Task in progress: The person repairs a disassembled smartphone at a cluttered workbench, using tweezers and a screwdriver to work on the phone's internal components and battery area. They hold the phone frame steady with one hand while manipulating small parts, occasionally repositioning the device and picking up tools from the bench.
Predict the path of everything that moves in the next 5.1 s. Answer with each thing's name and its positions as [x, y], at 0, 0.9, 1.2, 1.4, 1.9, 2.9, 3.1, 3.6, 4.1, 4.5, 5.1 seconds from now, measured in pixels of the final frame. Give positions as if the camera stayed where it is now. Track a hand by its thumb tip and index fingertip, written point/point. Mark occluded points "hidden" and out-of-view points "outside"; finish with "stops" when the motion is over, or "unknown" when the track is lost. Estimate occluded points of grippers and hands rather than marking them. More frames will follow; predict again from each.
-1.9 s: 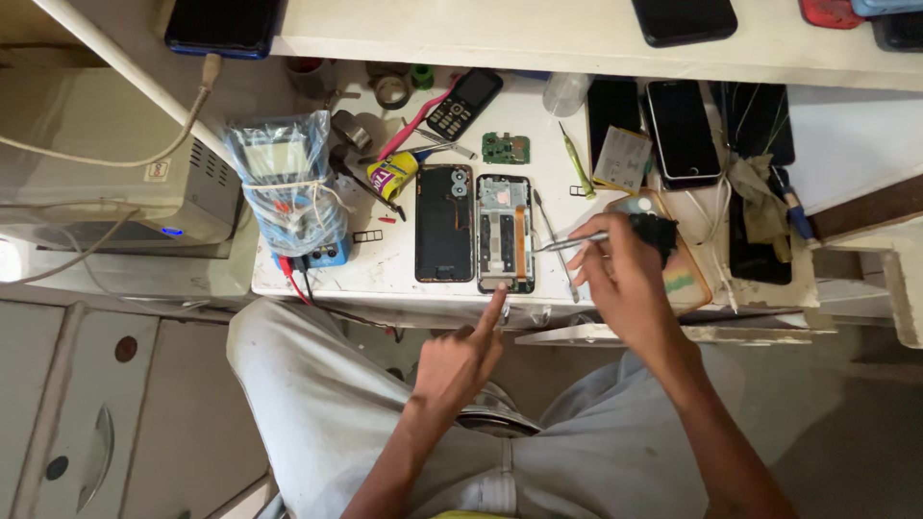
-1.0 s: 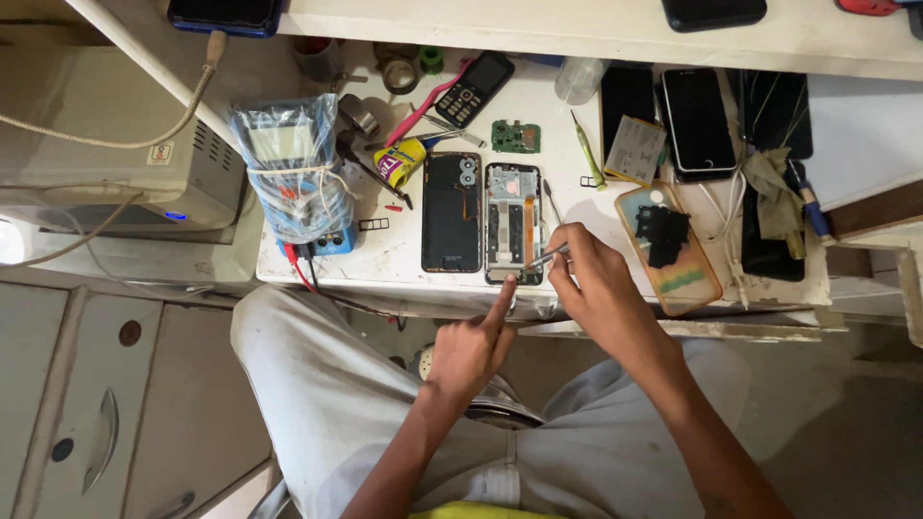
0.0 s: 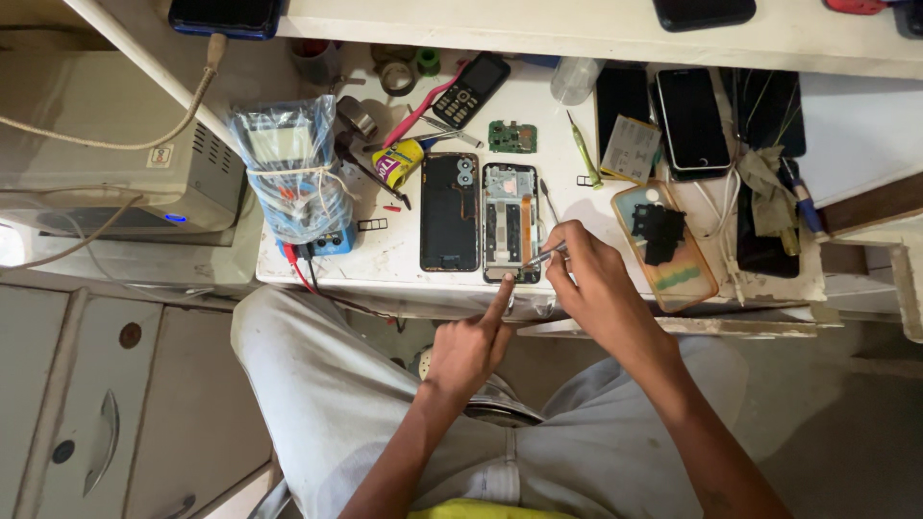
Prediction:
opened smartphone frame with orange flex cable: [511, 223] [509, 223] [509, 222] [508, 223] [506, 224] [508, 223] [507, 222] [514, 205] [519, 184] stops
left hand: [508, 326]/[506, 275] [507, 327]/[504, 276] [505, 324]/[504, 273] [503, 324]/[503, 275] [502, 328]/[506, 277] [501, 327]/[504, 276] [500, 327]/[502, 277] [507, 311]/[506, 257] [535, 278]/[513, 229] [513, 216]/[499, 208] [512, 207]/[506, 168]
right hand: [552, 259]/[557, 245] [535, 251]/[564, 249] [520, 242]/[547, 258] [513, 240]/[548, 259] [527, 253]/[546, 263] [526, 255]/[534, 258] [522, 257]/[515, 251] [531, 237]/[523, 230] [521, 188]/[552, 210] [526, 186]/[548, 199] [530, 191]/[537, 188]

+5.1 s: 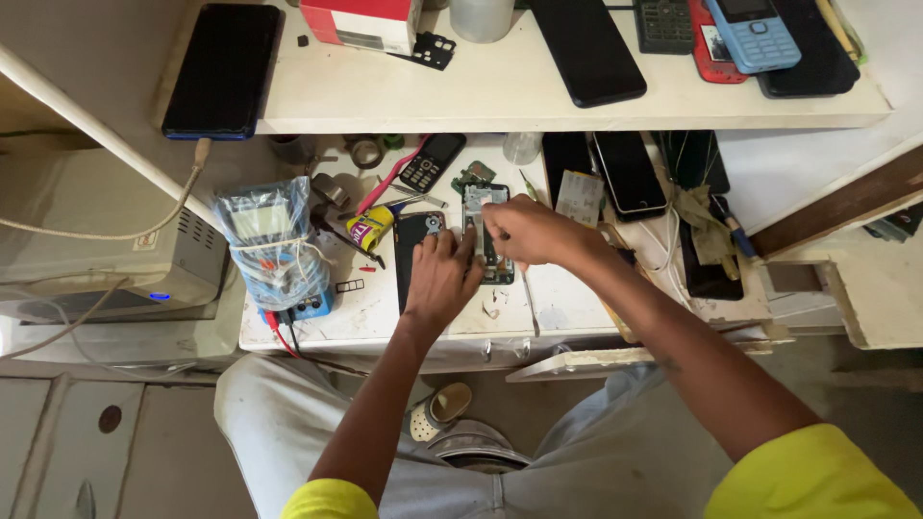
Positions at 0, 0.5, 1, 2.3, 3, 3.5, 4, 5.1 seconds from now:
right hand: [495, 241]/[501, 237] [497, 235]/[507, 245] [488, 232]/[506, 250] [467, 234]/[494, 228] [485, 234]/[512, 254] [483, 235]/[500, 233] [485, 237]/[495, 229] [490, 256]/[488, 233]

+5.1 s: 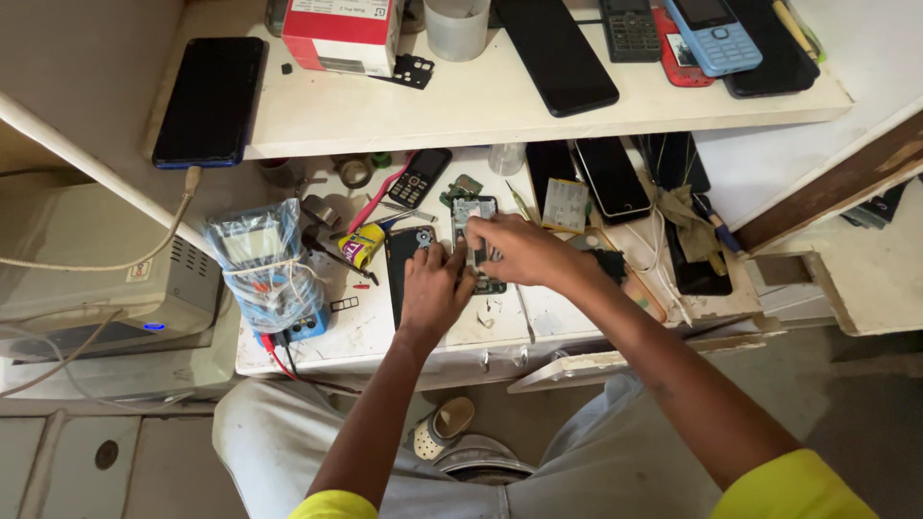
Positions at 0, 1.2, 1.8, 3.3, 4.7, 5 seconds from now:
right hand: [482, 266]/[478, 244] [481, 250]/[483, 247] [475, 257]/[480, 247] [471, 240]/[476, 243] [474, 250]/[475, 253] [466, 265]/[462, 247]

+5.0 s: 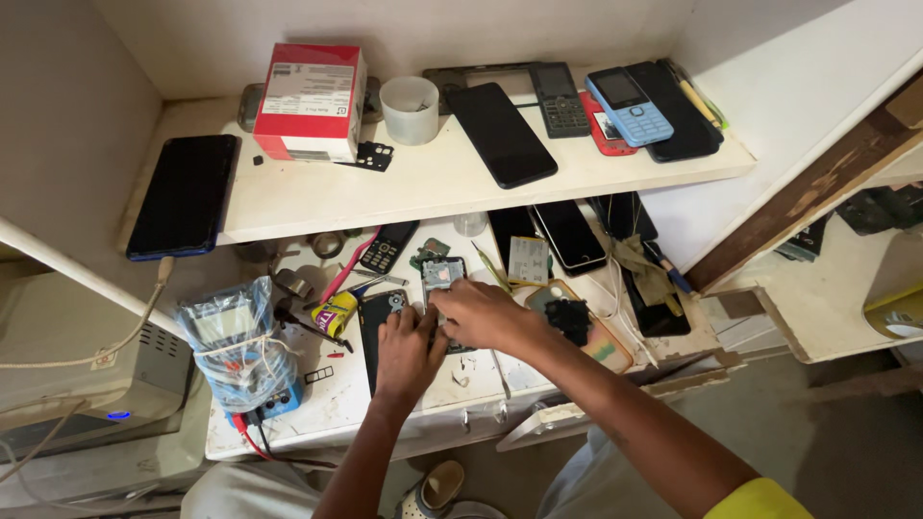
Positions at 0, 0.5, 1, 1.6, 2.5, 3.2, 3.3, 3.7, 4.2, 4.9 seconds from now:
right hand: [440, 324]/[435, 307] [456, 320]/[447, 310] [453, 317]/[447, 309] [432, 313]/[435, 307] [443, 314]/[447, 310] [449, 316]/[436, 305] [447, 315]/[432, 302] [456, 317]/[455, 318] [452, 317]/[453, 317] [450, 313]/[442, 314]

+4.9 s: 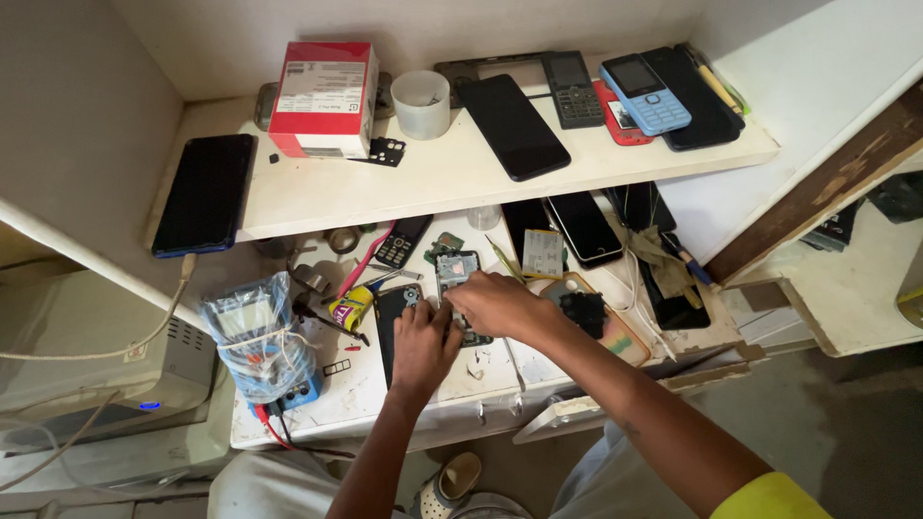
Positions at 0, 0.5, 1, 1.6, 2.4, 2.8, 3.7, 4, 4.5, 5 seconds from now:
right hand: [465, 306]/[456, 307] [468, 307]/[464, 302] [459, 307]/[466, 298] [462, 306]/[463, 299] [466, 309]/[472, 312] [462, 307]/[469, 309] [472, 308]/[472, 309] [460, 319]/[453, 310] [483, 316]/[483, 313] [479, 314]/[473, 307]

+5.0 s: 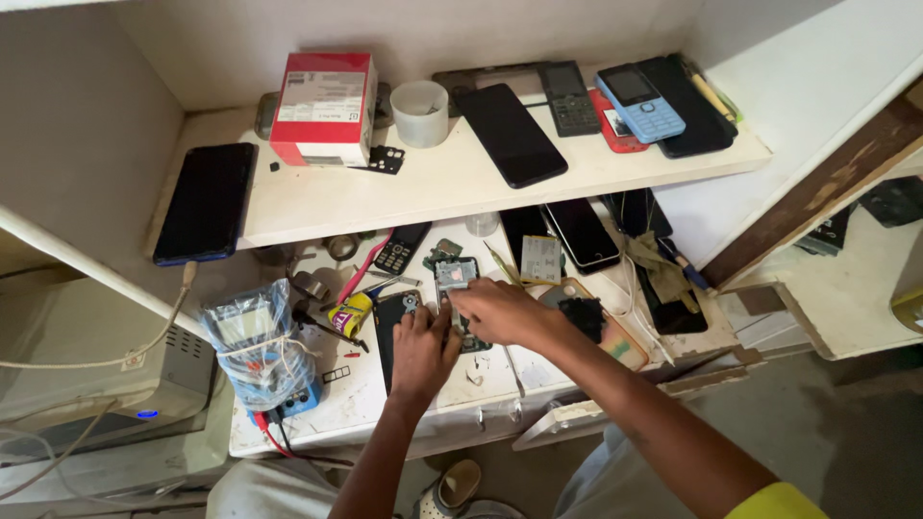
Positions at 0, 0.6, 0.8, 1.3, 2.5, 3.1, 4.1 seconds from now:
metal tweezers: hidden hidden hidden [499, 318] [546, 341] [542, 349] [533, 344]
left hand: [454, 333]/[447, 304] [456, 333]/[447, 302] [456, 333]/[447, 302] [454, 329]/[448, 303] [501, 341]/[503, 323] [492, 341]/[500, 335] [603, 356]/[616, 353]
right hand: [478, 320]/[472, 313] [468, 308]/[472, 302] [471, 315]/[467, 308] [501, 314]/[505, 313] [557, 341]/[550, 339] [552, 347]/[545, 345] [539, 352]/[541, 332]

